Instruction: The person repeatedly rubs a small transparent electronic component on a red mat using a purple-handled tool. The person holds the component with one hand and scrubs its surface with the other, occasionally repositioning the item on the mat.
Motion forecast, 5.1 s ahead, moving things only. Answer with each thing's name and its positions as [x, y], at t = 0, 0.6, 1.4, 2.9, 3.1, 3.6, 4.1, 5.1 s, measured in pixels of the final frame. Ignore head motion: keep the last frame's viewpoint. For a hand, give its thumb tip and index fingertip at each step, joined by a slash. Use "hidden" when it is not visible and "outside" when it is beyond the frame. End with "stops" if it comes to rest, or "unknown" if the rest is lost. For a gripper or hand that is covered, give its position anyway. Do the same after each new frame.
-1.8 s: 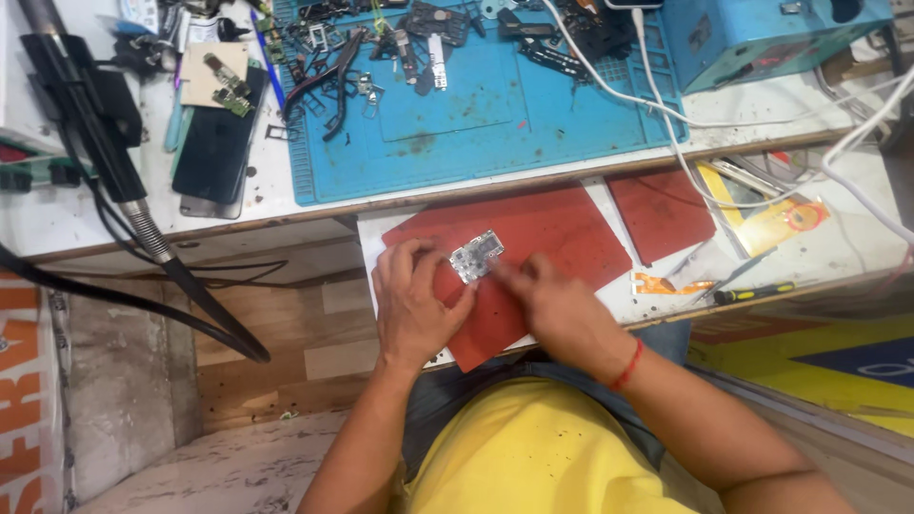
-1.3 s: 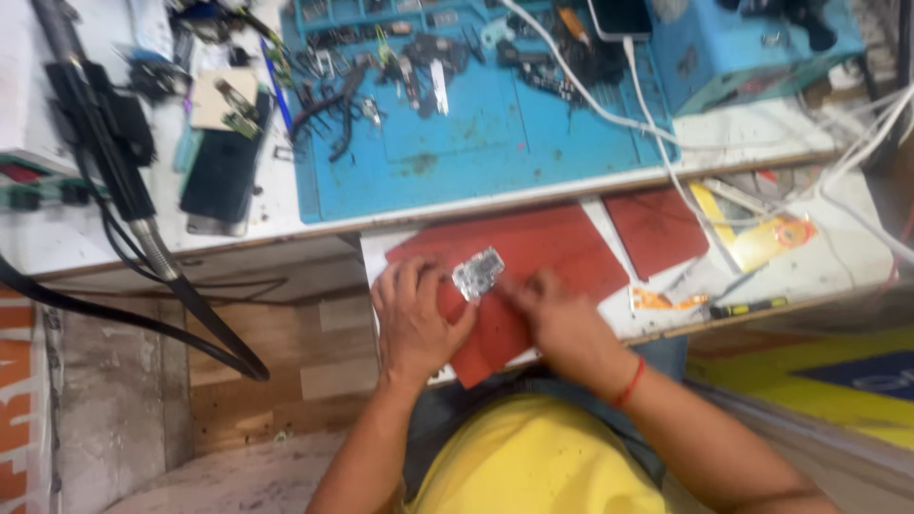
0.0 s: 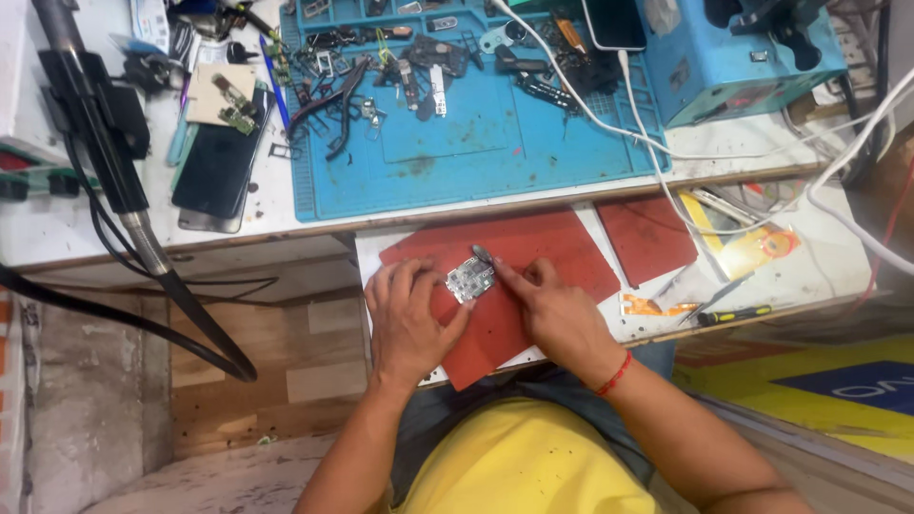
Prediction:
purple-handled toothbrush: [488, 260] [474, 300] [635, 246] [485, 275] [491, 280] [484, 259] [486, 260] [484, 269]
right hand: [526, 318]/[494, 279] [517, 320]/[484, 285] [630, 264]/[639, 241] [523, 316]/[489, 280] [528, 317]/[495, 277] [520, 312]/[488, 278] [524, 315]/[486, 275] [526, 308]/[489, 267]

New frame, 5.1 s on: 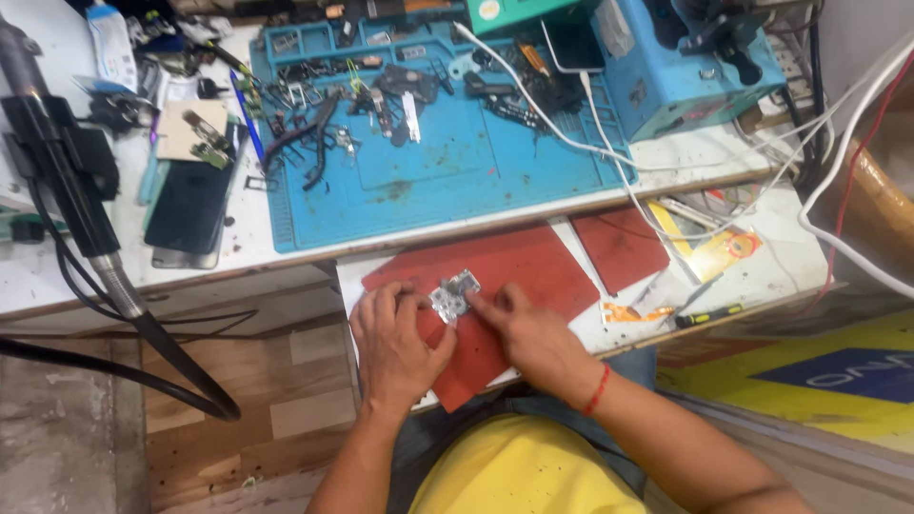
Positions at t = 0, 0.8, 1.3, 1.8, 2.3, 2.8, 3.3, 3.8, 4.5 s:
purple-handled toothbrush: [466, 294] [461, 323] [462, 312] [458, 318] [453, 313] [462, 315] [469, 300] stops

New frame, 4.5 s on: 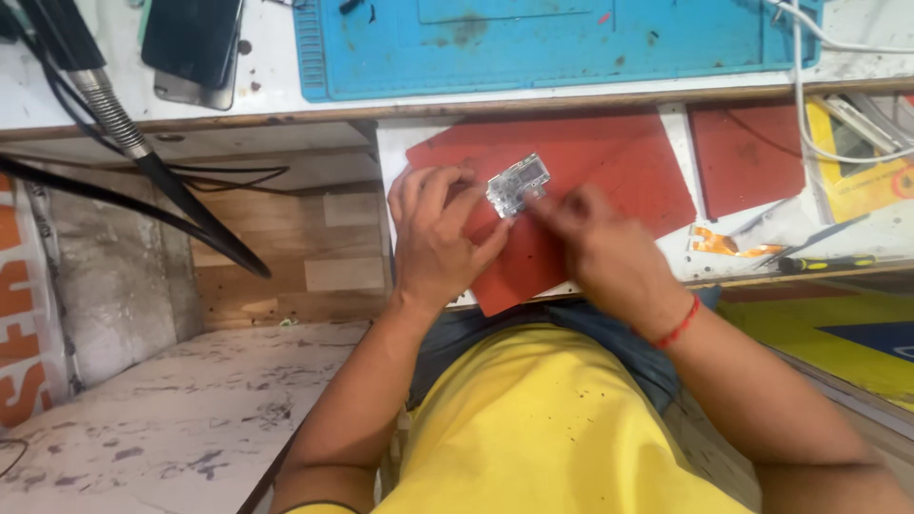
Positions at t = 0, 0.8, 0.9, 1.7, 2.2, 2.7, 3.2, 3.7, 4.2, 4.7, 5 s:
small silver phone circuit board: [517, 184] [511, 177] [514, 185] [512, 188] [507, 185] [508, 186] [506, 174] [518, 178] [517, 182] [506, 180] [500, 171]
purple-handled toothbrush: [530, 198] [533, 188] [526, 202] [527, 210] [538, 167] [531, 155] [529, 184] [498, 185] [553, 160] [531, 153] [511, 189]
right hand: [573, 231]/[527, 187] [578, 229]/[539, 179] [571, 235]/[530, 187] [568, 232]/[522, 180] [579, 234]/[536, 191] [574, 228]/[536, 178] [580, 245]/[540, 195] [552, 261]/[518, 205] [583, 225]/[550, 171] [574, 224]/[533, 186] [569, 225]/[525, 183]

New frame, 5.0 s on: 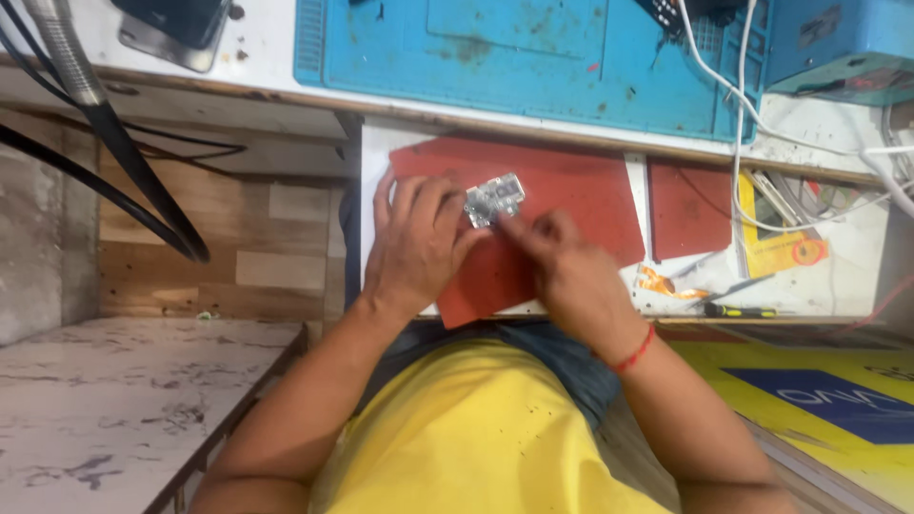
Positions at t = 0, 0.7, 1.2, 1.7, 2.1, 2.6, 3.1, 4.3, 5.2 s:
small silver phone circuit board: [493, 200] [498, 207] [503, 207] [504, 208] [499, 205] [498, 207] [501, 206] [497, 216] [504, 216]
purple-handled toothbrush: [501, 218] [503, 226] [500, 223] [500, 227] [527, 180] [522, 196] [524, 220] [523, 199] [506, 228]

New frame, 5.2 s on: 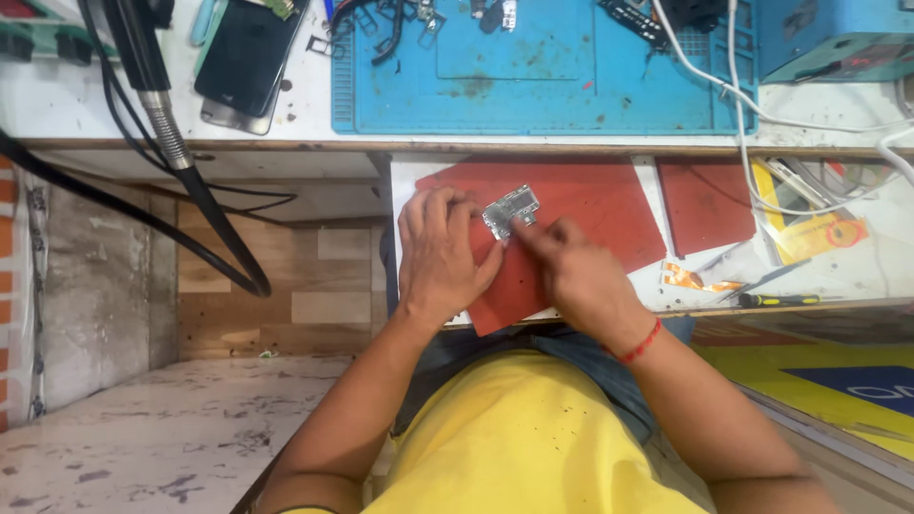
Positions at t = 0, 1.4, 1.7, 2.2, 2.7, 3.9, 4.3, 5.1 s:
purple-handled toothbrush: [514, 224] [515, 237] [522, 209] [521, 214] [523, 205] [505, 219] [529, 183] [508, 224]

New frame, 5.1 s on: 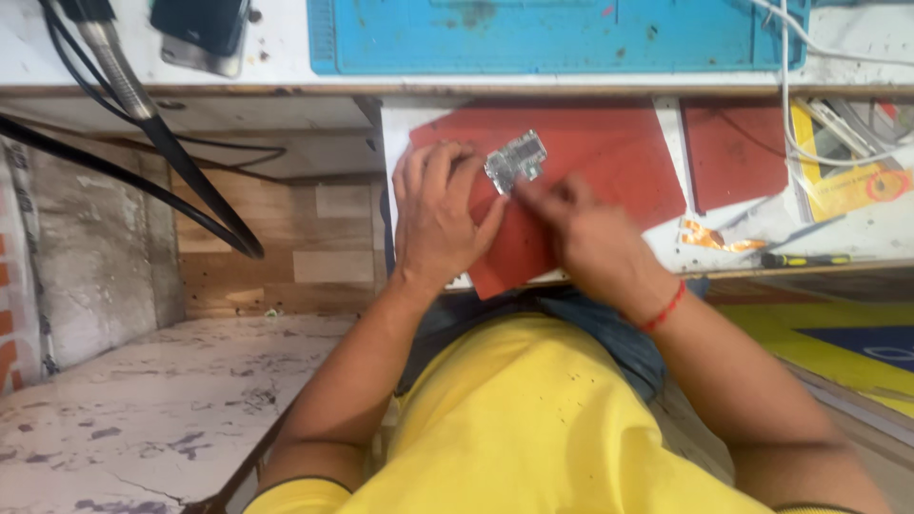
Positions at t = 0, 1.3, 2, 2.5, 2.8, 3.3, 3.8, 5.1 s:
purple-handled toothbrush: [516, 184] [527, 160] [536, 148] [536, 144] [546, 138] [543, 149] [529, 181] [541, 137]
right hand: [573, 214]/[532, 170] [562, 220]/[523, 169] [572, 212]/[532, 161] [571, 213]/[537, 169] [586, 202]/[555, 152] [577, 209]/[548, 153] [571, 210]/[533, 156] [568, 203]/[536, 159]

